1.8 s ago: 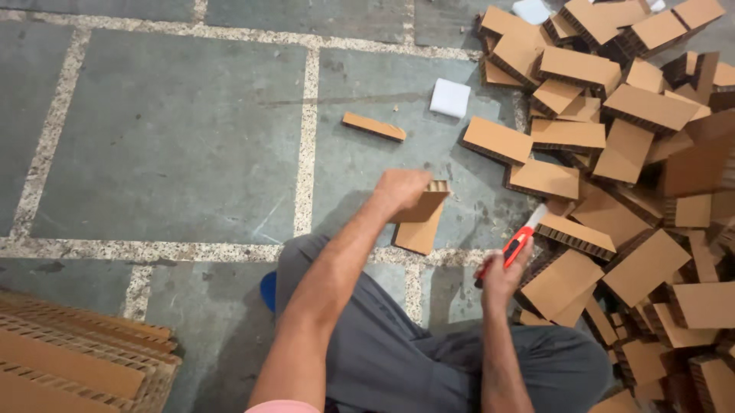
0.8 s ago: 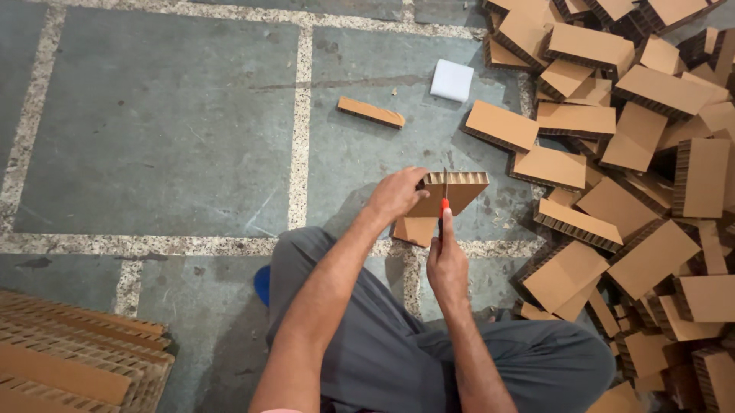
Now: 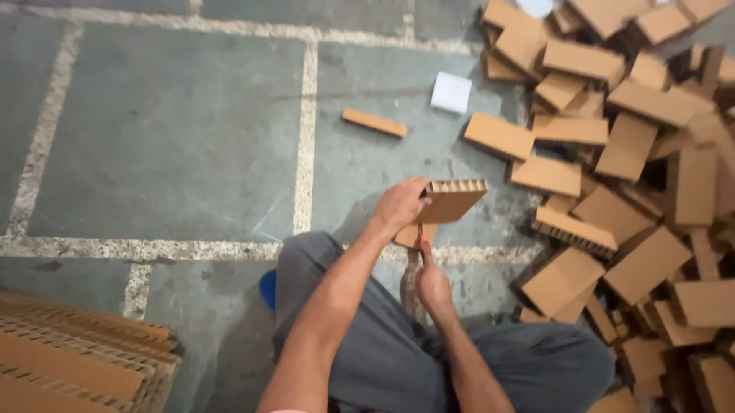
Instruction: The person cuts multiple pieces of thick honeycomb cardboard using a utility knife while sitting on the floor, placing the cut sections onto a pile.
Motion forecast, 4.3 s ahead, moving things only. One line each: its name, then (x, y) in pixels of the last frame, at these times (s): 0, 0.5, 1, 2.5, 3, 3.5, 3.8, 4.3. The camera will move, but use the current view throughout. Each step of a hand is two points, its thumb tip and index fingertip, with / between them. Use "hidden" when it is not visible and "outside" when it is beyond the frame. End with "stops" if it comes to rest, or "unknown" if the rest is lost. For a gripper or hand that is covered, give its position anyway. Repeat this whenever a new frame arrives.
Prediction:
red utility knife: (421, 241) (518, 258) (509, 259) (490, 237) (480, 240) (464, 232) (455, 226) (442, 217)
short honeycomb cardboard offcut: (436, 200) (428, 205) (411, 273) (417, 232) (400, 323) (494, 260) hidden hidden
narrow cardboard offcut: (374, 122) (374, 122) (374, 122) (408, 233) (412, 323) (465, 244) hidden hidden
long honeycomb cardboard strip: (63, 365) (63, 365) (63, 365) (63, 365) (63, 365) (63, 365) (63, 365) outside
left hand: (430, 198)/(427, 182) (431, 215)/(432, 192) (410, 239)/(416, 228) (407, 254)/(408, 229) (425, 352)/(416, 332) (483, 269)/(486, 234) (468, 190)/(461, 123) outside/(58, 407)
right hand: (426, 267)/(428, 237) (504, 264)/(531, 247) (495, 267)/(516, 248) (475, 251)/(492, 231) (470, 258)/(486, 234) (471, 239)/(462, 224) (448, 248)/(452, 223) (437, 232)/(445, 203)

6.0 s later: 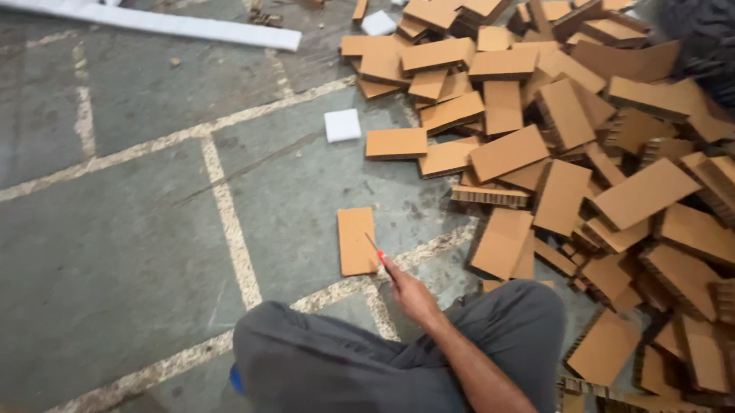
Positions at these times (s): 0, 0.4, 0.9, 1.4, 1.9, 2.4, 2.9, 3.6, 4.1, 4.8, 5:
red utility knife: (382, 258) (391, 254) (400, 240) (405, 233) (398, 241) (400, 233) (420, 226) (358, 222) (352, 223) (408, 225) (357, 223)
long honeycomb cardboard strip: hidden (172, 234) (438, 107) (133, 274) (116, 286) (138, 311) (154, 276) (127, 277) (114, 272) (111, 289) (130, 287)
left hand: (164, 384)/(130, 390) (302, 279)/(264, 272) (383, 120)/(329, 116) (359, 224)/(341, 208) (253, 277)/(238, 263) (273, 275)/(261, 265) (304, 237)/(295, 219) (319, 219)/(306, 208) (311, 215)/(298, 205) (303, 226)/(293, 211) (325, 219)/(313, 206)
right hand: (393, 285)/(387, 256) (399, 280)/(394, 252) (405, 267)/(404, 238) (402, 255)/(407, 226) (400, 264)/(401, 235) (402, 255)/(404, 228) (413, 251)/(426, 222) (362, 247)/(358, 216) (359, 254)/(356, 222) (403, 245)/(414, 214) (360, 246)/(360, 216)

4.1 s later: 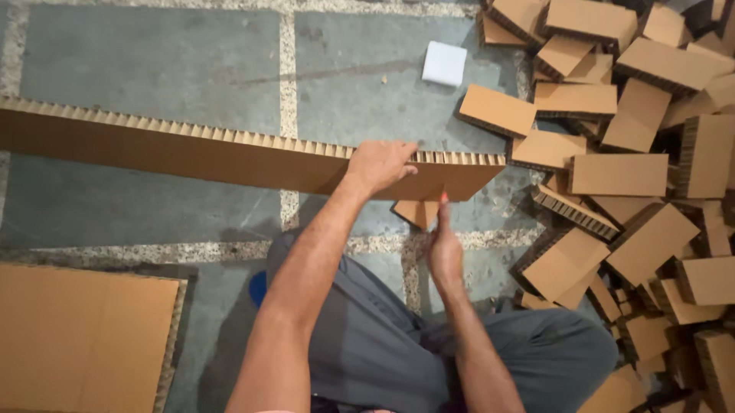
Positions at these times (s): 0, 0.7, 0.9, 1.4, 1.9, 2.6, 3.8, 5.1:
red utility knife: (443, 202) (509, 235) (464, 210) (462, 202) (443, 213) (499, 231) (458, 197) (466, 212)
long honeycomb cardboard strip: (230, 157) (220, 168) (234, 175) (241, 173) (239, 170) (188, 176) (241, 174) (242, 195)
left hand: (415, 177)/(405, 159) (399, 183)/(395, 162) (425, 186)/(419, 166) (422, 180)/(418, 161) (419, 177)/(415, 159) (402, 192)/(408, 166) (428, 186)/(422, 165) (430, 192)/(422, 173)
right hand: (435, 235)/(449, 203) (492, 251)/(524, 227) (452, 234)/(473, 205) (449, 229)/(468, 197) (436, 240)/(447, 205) (486, 245)/(504, 220) (448, 226)/(465, 194) (454, 242)/(475, 211)

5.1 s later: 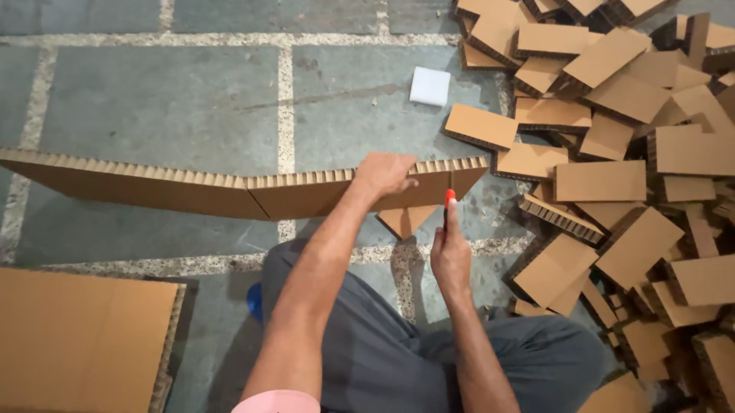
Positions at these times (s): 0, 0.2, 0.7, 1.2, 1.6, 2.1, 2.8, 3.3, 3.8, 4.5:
red utility knife: (449, 201) (445, 196) (441, 184) (424, 209) (513, 228) (446, 195) (422, 226) (528, 223) (445, 196) (428, 233)
long honeycomb cardboard strip: (241, 196) (246, 193) (250, 183) (243, 179) (233, 189) (261, 188) (260, 187) (246, 189) (282, 190) (280, 192)
left hand: (415, 185)/(407, 168) (410, 182)/(402, 165) (410, 176)/(402, 160) (411, 177)/(405, 160) (379, 184)/(374, 164) (412, 182)/(405, 165) (409, 179)/(401, 162) (376, 187)/(369, 168) (406, 184)/(398, 166) (406, 185)/(397, 167)
right hand: (441, 229)/(457, 198) (439, 227)/(451, 195) (435, 216)/(447, 182) (426, 245)/(427, 213) (495, 242)/(528, 216) (438, 225)/(453, 192) (417, 249)/(425, 224) (508, 239)/(545, 216) (439, 227)/(452, 195) (424, 257)/(430, 228)

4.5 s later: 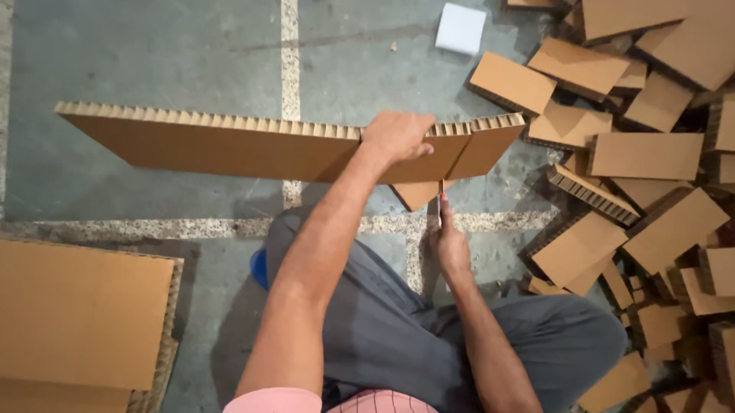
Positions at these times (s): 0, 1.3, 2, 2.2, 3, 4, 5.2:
red utility knife: (443, 201) (467, 157) (479, 201) (562, 200) (469, 160) (591, 206) (456, 159)
long honeycomb cardboard strip: (287, 149) (311, 147) (278, 156) (297, 151) (338, 150) (310, 158) (354, 144)
left hand: (429, 150)/(420, 128) (430, 153)/(426, 129) (399, 165)/(407, 129) (391, 152)/(393, 128) (436, 146)/(432, 124) (400, 161)/(404, 131) (429, 143)/(430, 120)
right hand: (437, 225)/(446, 196) (458, 194)/(476, 156) (475, 225)/(484, 188) (536, 213)/(578, 193) (460, 194)/(477, 159) (561, 204)/(565, 202) (444, 200)/(460, 165)

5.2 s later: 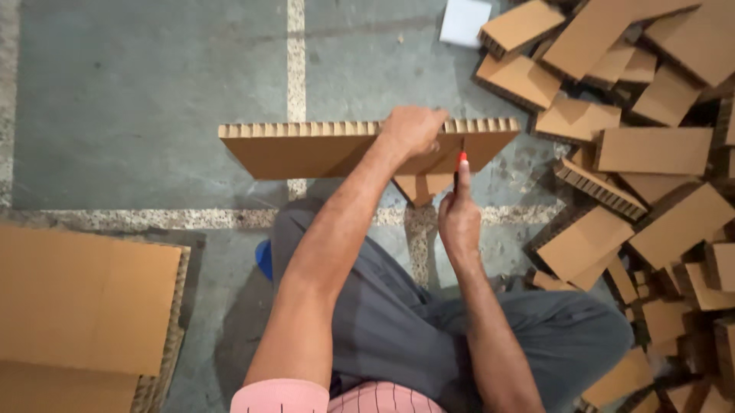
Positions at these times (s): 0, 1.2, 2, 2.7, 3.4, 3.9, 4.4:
red utility knife: (462, 163) (469, 174) (445, 192) (490, 195) (469, 172) (453, 168) (535, 195)
long honeycomb cardboard strip: (362, 149) (391, 155) (372, 150) (428, 159) (428, 154) (424, 147) (411, 151)
left hand: (435, 147)/(436, 125) (432, 156)/(434, 132) (431, 149)/(430, 125) (421, 159)/(421, 137) (422, 155)/(425, 129) (417, 155)/(420, 131) (421, 149)/(426, 133)
right hand: (450, 203)/(465, 169) (460, 207)/(479, 173) (442, 227)/(449, 194) (476, 222)/(503, 191) (460, 204)/(478, 170) (445, 210)/(457, 177) (510, 205)/(537, 187)

